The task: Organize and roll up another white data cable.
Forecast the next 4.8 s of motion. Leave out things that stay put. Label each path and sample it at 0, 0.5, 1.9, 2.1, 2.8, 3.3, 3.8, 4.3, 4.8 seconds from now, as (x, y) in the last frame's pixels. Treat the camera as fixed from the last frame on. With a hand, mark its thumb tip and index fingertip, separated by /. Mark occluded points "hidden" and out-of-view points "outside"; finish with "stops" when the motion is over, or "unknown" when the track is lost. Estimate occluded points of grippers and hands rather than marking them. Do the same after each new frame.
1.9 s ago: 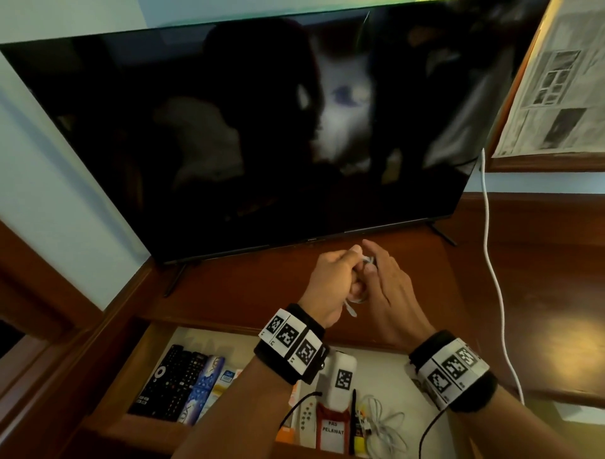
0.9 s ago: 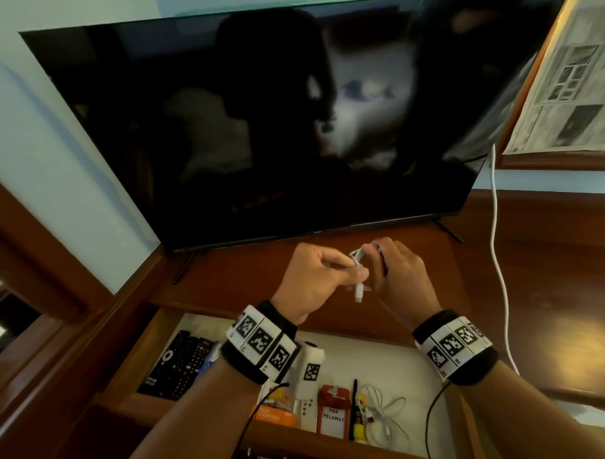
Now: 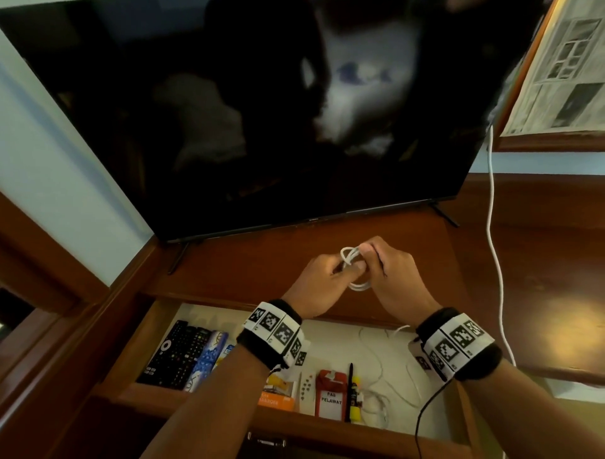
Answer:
white data cable: (355, 268) (359, 269) (422, 356) (441, 370) (435, 369) (371, 407) stops
white data cable: (388, 367) (388, 367) (388, 367) (456, 338) (444, 326) (338, 319) (324, 297) (337, 277) (311, 225)
left hand: (360, 262)/(355, 281) (337, 270)/(348, 283) (370, 349)/(373, 329) (387, 390)/(367, 381) (373, 374)/(363, 371) (310, 342)/(304, 344) (335, 340)/(324, 339) (347, 267)/(347, 269) (287, 217)/(297, 234)
right hand: (364, 246)/(359, 257) (374, 262)/(359, 248) (439, 368)/(443, 387) (457, 382)/(460, 402) (450, 389)/(446, 400) (388, 419)/(392, 422) (381, 344)/(368, 344) (360, 254)/(354, 258) (390, 220)/(388, 229)

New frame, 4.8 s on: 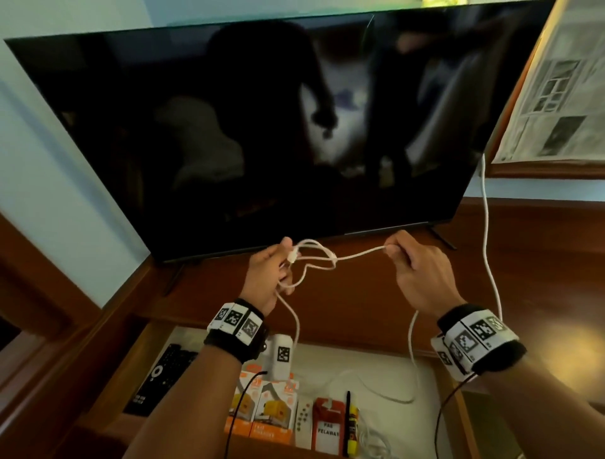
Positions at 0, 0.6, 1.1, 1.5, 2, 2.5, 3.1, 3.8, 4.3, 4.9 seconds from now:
white data cable: (321, 258) (336, 249) (347, 246) (363, 249) (374, 262) (393, 282) (354, 284) (326, 271) (345, 273) (342, 269)
left hand: (288, 241)/(298, 258) (290, 216)/(341, 249) (334, 245)/(339, 266) (328, 214)/(343, 226) (335, 254)/(336, 251) (298, 292)/(299, 305) (339, 252)/(342, 270) (325, 218)/(357, 227) (356, 239)/(357, 291) (348, 265)/(348, 290)
right hand: (390, 246)/(388, 254) (390, 218)/(387, 228) (413, 206)/(405, 211) (339, 299)/(349, 271) (365, 250)/(356, 256) (400, 243)/(390, 247) (370, 244)/(366, 262) (337, 280)/(340, 293) (359, 248)/(377, 257) (349, 275)/(354, 291)

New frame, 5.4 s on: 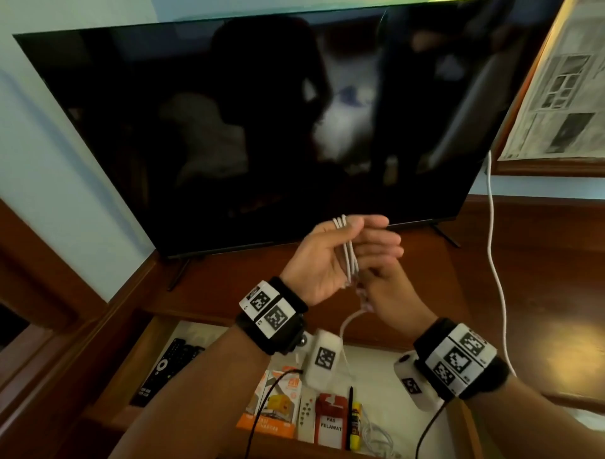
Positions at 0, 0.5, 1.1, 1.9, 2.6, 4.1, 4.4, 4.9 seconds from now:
white data cable: (347, 254) (339, 253) (348, 256) (343, 256) (345, 258) (360, 261) (361, 263) (367, 262)
left hand: (360, 223)/(390, 230) (353, 228)/(361, 271) (362, 239)/(344, 278) (367, 265)/(340, 291) (356, 230)/(371, 257) (353, 230)/(343, 252) (357, 232)/(345, 256) (362, 227)/(353, 254)
right hand: (354, 262)/(348, 278) (357, 228)/(362, 238) (358, 260)/(358, 273) (356, 284)/(349, 295) (340, 308)/(331, 307) (403, 237)/(389, 228) (394, 236)/(382, 231) (374, 249)/(367, 244)

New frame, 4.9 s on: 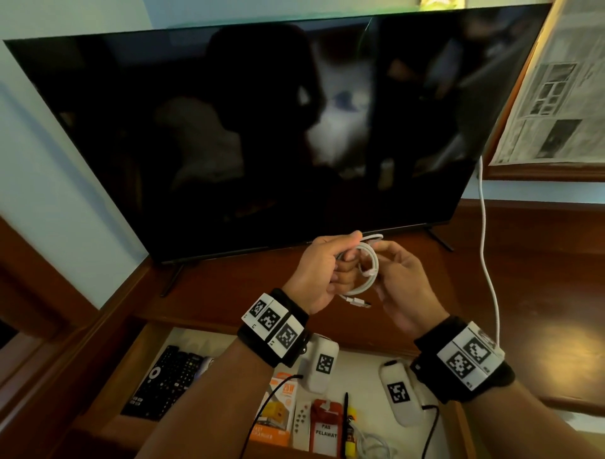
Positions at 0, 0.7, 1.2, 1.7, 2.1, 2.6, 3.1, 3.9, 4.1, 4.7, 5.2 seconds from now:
white data cable: (360, 268) (360, 263) (351, 278) (345, 287) (349, 276) (354, 268) (336, 273) (350, 265) (350, 260) (366, 262) (359, 258)
left hand: (355, 233)/(346, 260) (348, 238)/(360, 252) (352, 252)/(356, 272) (345, 256)/(333, 277) (350, 244)/(337, 268) (348, 240)/(344, 261) (331, 245)/(328, 263) (346, 229)/(339, 253) (345, 223)/(337, 250) (359, 230)/(350, 255) (353, 239)/(347, 261)
right hand: (367, 254)/(360, 249) (353, 259)/(355, 263) (353, 262)/(353, 261) (371, 259)/(359, 248) (363, 267)/(357, 259) (352, 265)/(353, 260) (348, 285)/(360, 310) (359, 270)/(352, 261) (368, 272)/(368, 248) (356, 267)/(378, 248) (355, 273)/(355, 281)

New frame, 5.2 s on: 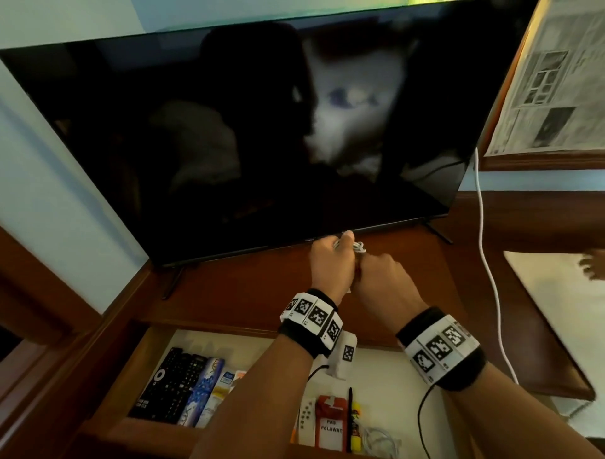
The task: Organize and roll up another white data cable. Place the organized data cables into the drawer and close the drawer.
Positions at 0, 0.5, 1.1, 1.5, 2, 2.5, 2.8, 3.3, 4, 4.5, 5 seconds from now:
white data cable: (356, 254) (348, 267) (364, 253) (363, 255) (346, 262) (349, 257) (354, 253) (347, 265) (356, 272) (363, 325) (382, 393)
left hand: (349, 235)/(345, 257) (336, 238)/(336, 255) (343, 264)/(361, 273) (335, 270)/(341, 273) (341, 256)/(329, 265) (340, 258)/(350, 273) (348, 270)/(358, 276) (325, 272)/(327, 290) (315, 269)/(324, 273) (322, 311)/(339, 309) (351, 413)/(354, 384)
right hand: (353, 268)/(353, 276) (359, 281)/(356, 240) (371, 229)/(373, 241) (374, 233)/(378, 245) (356, 242)/(359, 255) (362, 235)/(362, 256) (366, 224)/(364, 254) (359, 261)/(363, 270) (380, 266)/(361, 251) (387, 332)/(373, 331) (399, 404)/(399, 413)

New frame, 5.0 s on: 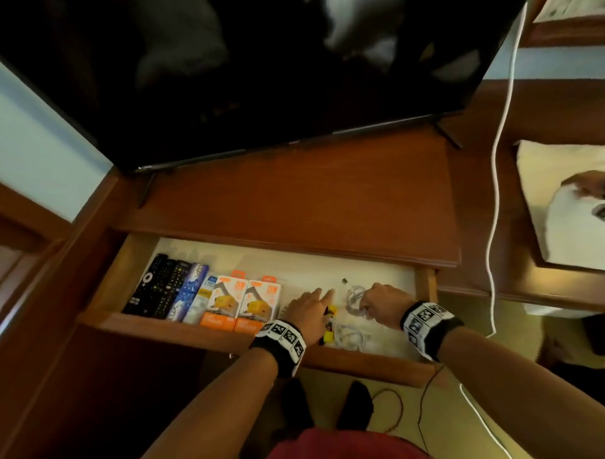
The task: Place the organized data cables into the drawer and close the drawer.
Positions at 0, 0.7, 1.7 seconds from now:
white data cable: (355, 299) (350, 309) (335, 304)
left hand: (325, 314)/(331, 290) (312, 328)/(306, 319) (249, 348)/(250, 322)
right hand: (371, 309)/(371, 316) (363, 317)/(355, 321) (254, 346)/(280, 339)

